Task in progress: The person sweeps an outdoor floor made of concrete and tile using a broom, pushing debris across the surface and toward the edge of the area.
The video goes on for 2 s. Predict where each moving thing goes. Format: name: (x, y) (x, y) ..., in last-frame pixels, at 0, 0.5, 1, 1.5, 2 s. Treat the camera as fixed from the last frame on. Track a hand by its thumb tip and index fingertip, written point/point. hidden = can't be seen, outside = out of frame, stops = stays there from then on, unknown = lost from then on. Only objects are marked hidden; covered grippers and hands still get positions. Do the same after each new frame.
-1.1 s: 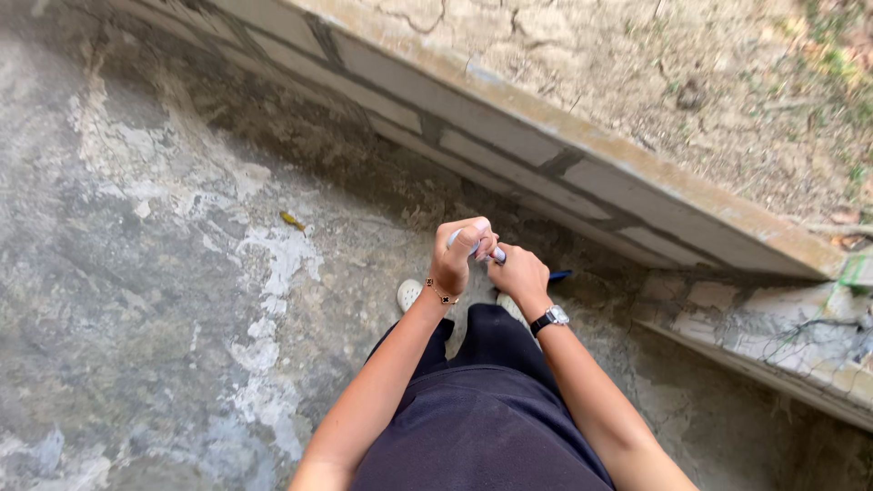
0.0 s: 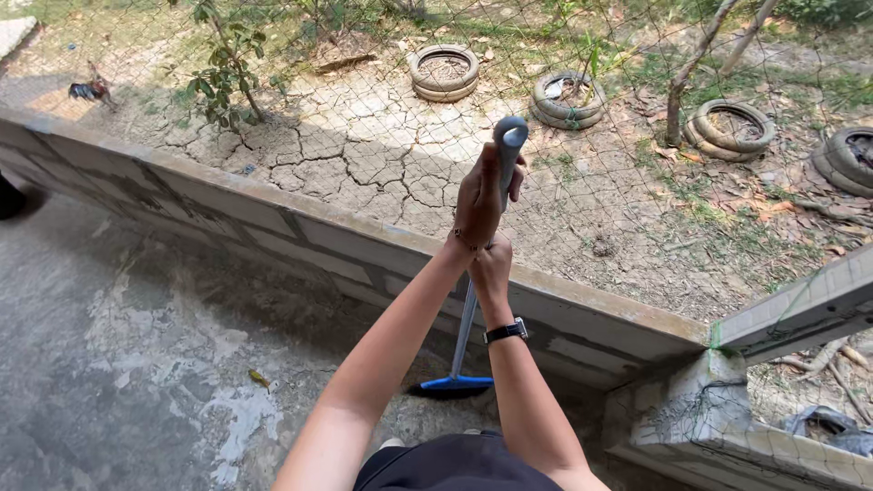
blue broom with gray handle: (475, 289) (506, 255) (489, 294) (487, 307) (498, 283)
left hand: (488, 154)/(521, 166) (511, 169)/(513, 139) (556, 148)/(529, 189) (583, 182)/(573, 207) (585, 171)/(568, 192)
right hand: (468, 233)/(477, 249) (500, 234)/(500, 256) (493, 238)/(490, 262) (514, 242)/(516, 264) (517, 224)/(512, 246)

